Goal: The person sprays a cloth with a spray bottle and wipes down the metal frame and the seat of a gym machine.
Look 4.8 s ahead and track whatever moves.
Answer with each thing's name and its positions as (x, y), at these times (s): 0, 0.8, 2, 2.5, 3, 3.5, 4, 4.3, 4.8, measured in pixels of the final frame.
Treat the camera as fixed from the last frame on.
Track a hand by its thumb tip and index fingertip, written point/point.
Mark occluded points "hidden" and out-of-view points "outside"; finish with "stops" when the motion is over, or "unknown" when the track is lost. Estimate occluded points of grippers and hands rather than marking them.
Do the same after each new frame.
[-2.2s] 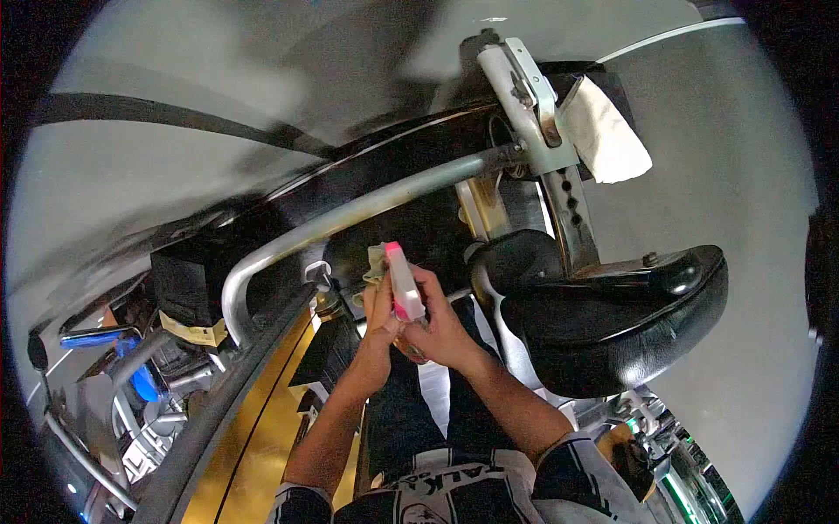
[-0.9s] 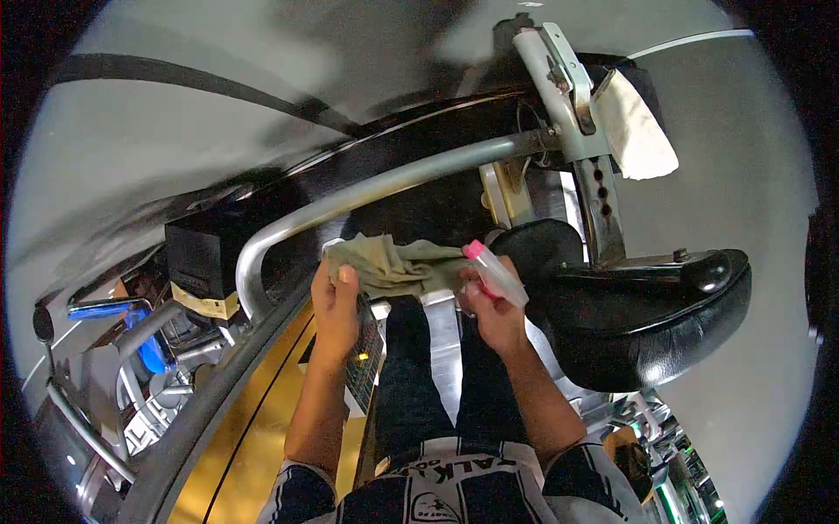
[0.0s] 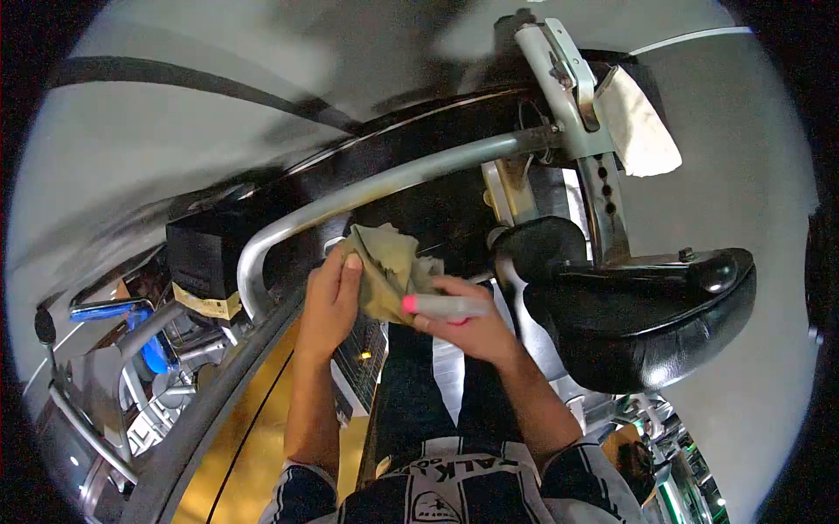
olive green cleaning cloth: (385, 272) (438, 258) (381, 279) (376, 286) (360, 243) (455, 156) (462, 132) (459, 162) (487, 178)
clear spray bottle with pink nozzle: (446, 312) (465, 332) (503, 303) (503, 301) (503, 303) (511, 315) (517, 312) (517, 314) (474, 360)
left hand: (355, 253)/(366, 240) (380, 287)/(368, 251) (306, 253)/(349, 212) (305, 269)/(364, 225) (313, 218)/(344, 200) (494, 160)/(495, 124) (467, 121)/(451, 138) (486, 167)/(478, 146) (455, 160)/(471, 145)
right hand: (417, 325)/(424, 280) (447, 332)/(452, 297) (486, 289)/(490, 284) (492, 284)/(492, 285) (492, 290)/(492, 286) (497, 305)/(498, 301) (504, 302)/(504, 302) (504, 305)/(505, 305) (458, 358)/(464, 347)

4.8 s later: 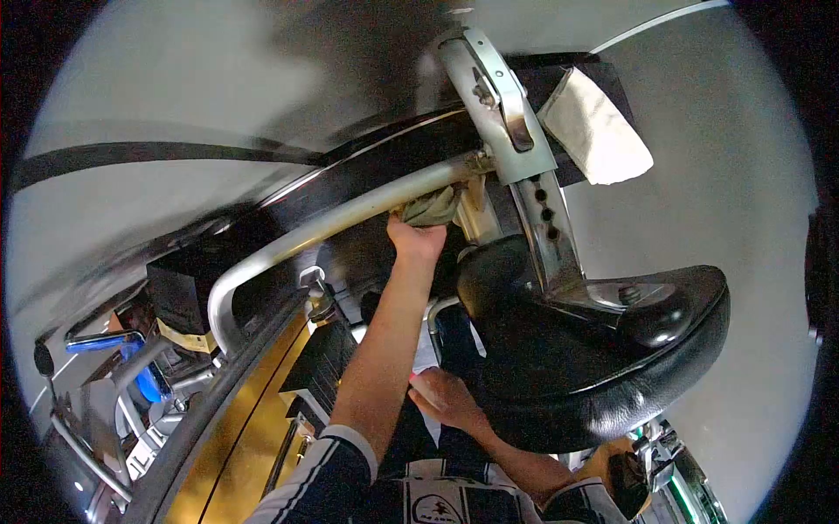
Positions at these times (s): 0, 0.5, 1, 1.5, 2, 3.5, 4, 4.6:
olive green cleaning cloth: (430, 208) (277, 266) (348, 190) (347, 187) (274, 224) (323, 360) (219, 265) (351, 207)
clear spray bottle with pink nozzle: (426, 392) (417, 387) (419, 387) (430, 380) (429, 362) (330, 354) (388, 351) (412, 366)
left hand: (395, 193)/(411, 176) (251, 273)/(270, 250) (391, 163)/(378, 157) (388, 173)/(373, 178) (305, 201)/(295, 206) (293, 352)/(310, 335) (206, 268)/(214, 254) (382, 219)/(392, 192)
right hand: (410, 391)/(416, 380) (403, 388)/(401, 370) (402, 384)/(403, 369) (412, 376)/(417, 367) (409, 356)/(415, 350) (308, 350)/(320, 347) (368, 343)/(376, 345) (390, 359)/(398, 359)

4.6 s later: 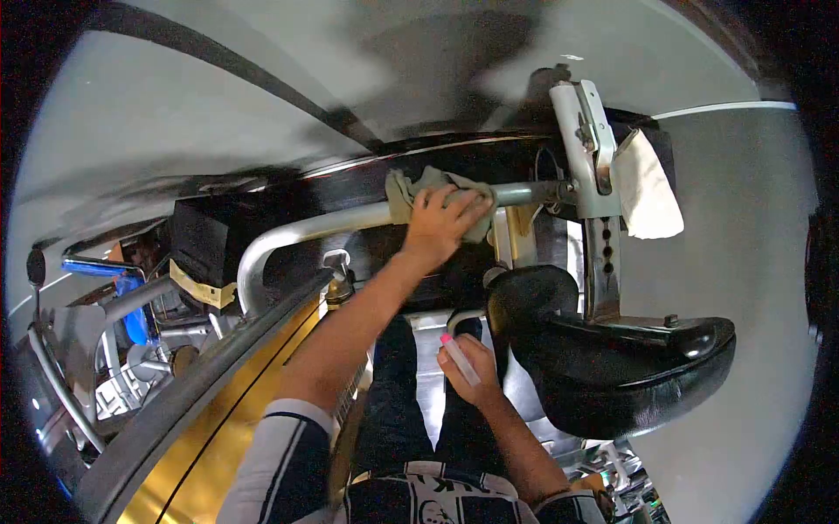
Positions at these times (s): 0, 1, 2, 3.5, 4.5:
olive green cleaning cloth: (437, 199) (383, 238) (319, 210) (259, 285) (399, 220)
clear spray bottle with pink nozzle: (460, 362) (482, 369) (479, 371) (397, 327) (401, 363)
left hand: (461, 219)/(480, 196) (328, 226)/(349, 203) (353, 212)/(332, 197) (222, 287)/(232, 262) (448, 250)/(449, 218)
right hand: (441, 351)/(446, 353) (464, 361)/(465, 358) (459, 362)/(461, 358) (376, 319)/(387, 319) (381, 357)/(388, 353)

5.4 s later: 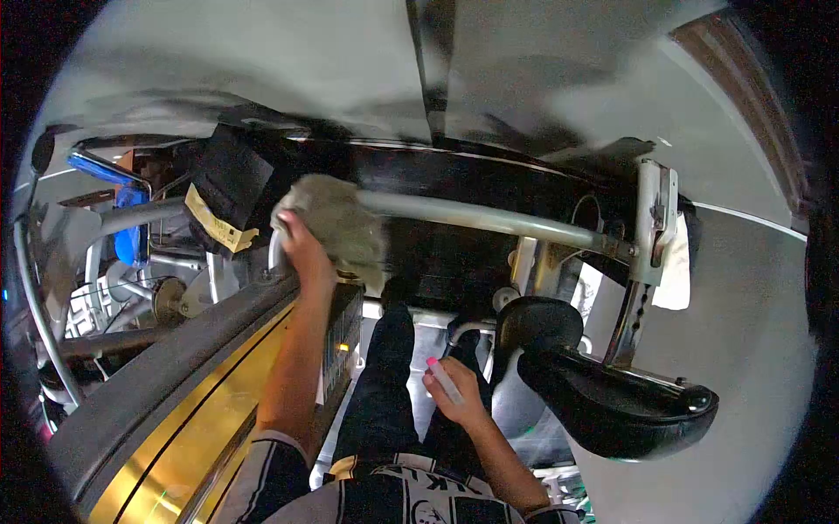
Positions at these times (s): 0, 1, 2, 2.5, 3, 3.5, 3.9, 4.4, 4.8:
olive green cleaning cloth: (334, 229) (426, 187) (357, 321) (316, 290) (274, 223) (385, 220) (318, 231) (261, 215) (272, 208)
clear spray bottle with pink nozzle: (444, 383) (471, 378) (358, 347) (391, 349) (442, 369) (449, 376) (468, 377) (480, 377) (469, 379)
left hand: (282, 207)/(298, 203) (447, 211)/(443, 192) (333, 307)/(349, 300) (314, 289)/(312, 280) (304, 214)/(278, 199) (383, 248)/(401, 230) (323, 246)/(319, 233) (265, 217)/(248, 213) (273, 203)/(266, 213)
right hand: (425, 376)/(431, 373) (454, 370)/(456, 369) (341, 341)/(346, 339) (369, 345)/(378, 343) (423, 362)/(433, 361) (427, 372)/(435, 366) (448, 371)/(455, 370) (460, 372)/(465, 370) (449, 374)/(455, 372)

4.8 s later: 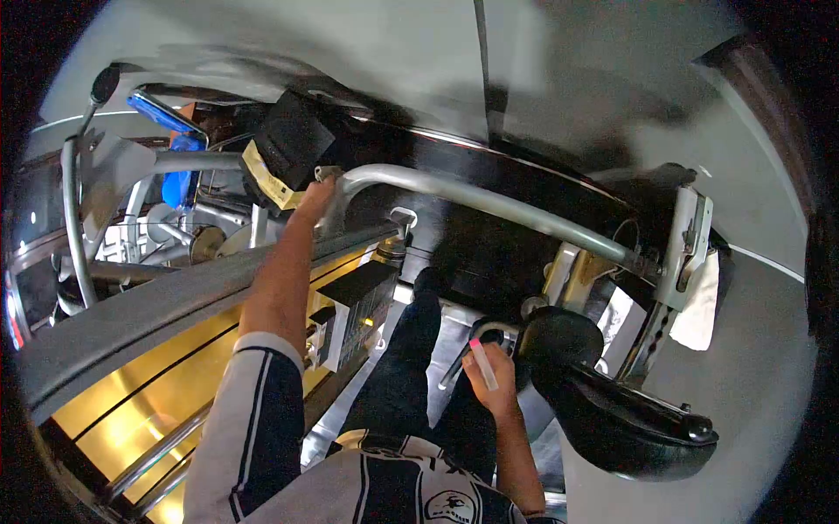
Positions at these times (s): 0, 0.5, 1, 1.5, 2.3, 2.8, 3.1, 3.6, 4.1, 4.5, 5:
olive green cleaning cloth: (326, 176) (567, 219) (364, 156) (336, 208) (450, 215) (526, 241) (603, 235) (620, 226) (625, 230) (542, 200) (377, 150)
clear spray bottle with pink nozzle: (482, 365) (471, 352) (457, 357) (486, 365) (484, 371) (504, 375) (508, 378) (515, 377) (516, 375) (503, 362) (489, 358)
left hand: (328, 170)/(320, 179) (567, 234)/(577, 227) (376, 175)/(383, 157) (361, 221)/(352, 196) (442, 195)/(452, 194) (508, 220)/(514, 213) (616, 258)/(614, 229) (615, 235)/(603, 225) (623, 243)/(609, 228) (543, 210)/(532, 191) (384, 154)/(365, 152)
right hand: (465, 357)/(470, 356) (452, 345)/(458, 337) (439, 352)/(443, 342) (470, 359)/(477, 355) (471, 365)/(476, 356) (494, 368)/(498, 357) (497, 371)/(503, 366) (504, 367)/(509, 363) (504, 368)/(511, 363) (489, 353)/(493, 349) (473, 348)/(479, 346)

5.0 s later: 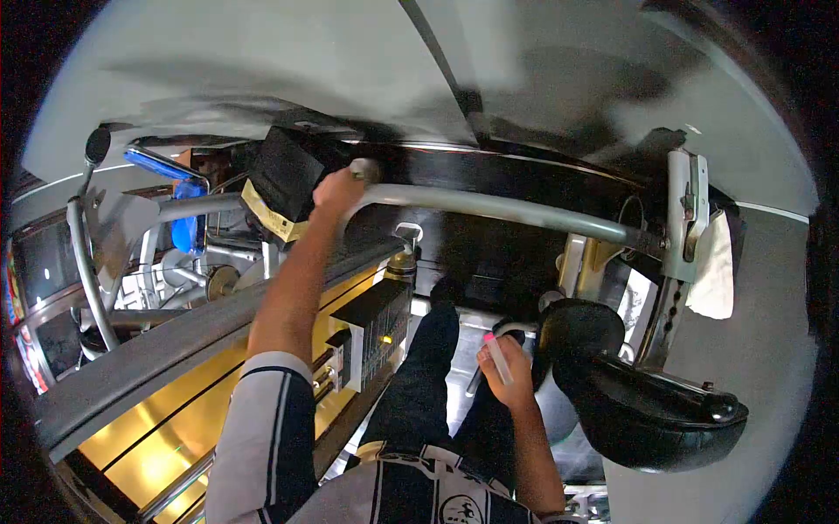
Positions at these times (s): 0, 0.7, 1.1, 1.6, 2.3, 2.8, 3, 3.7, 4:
olive green cleaning cloth: (363, 172) (335, 217) (453, 312) (459, 318) (509, 311) (601, 281) (699, 272) (669, 308) (666, 319)
clear spray bottle with pink nozzle: (498, 360) (487, 371) outside hidden hidden (767, 395) (770, 394) (770, 389) (771, 386)
left hand: (369, 174)/(353, 176) (351, 216)/(333, 207) (420, 282)/(447, 274) (434, 288)/(459, 281) (495, 289)/(502, 283) (598, 264)/(590, 260) (694, 311)/(705, 272) (650, 365)/(678, 357) (656, 373)/(672, 364)
right hand: (480, 352)/(486, 350) (468, 364)/(477, 358) outside unknown

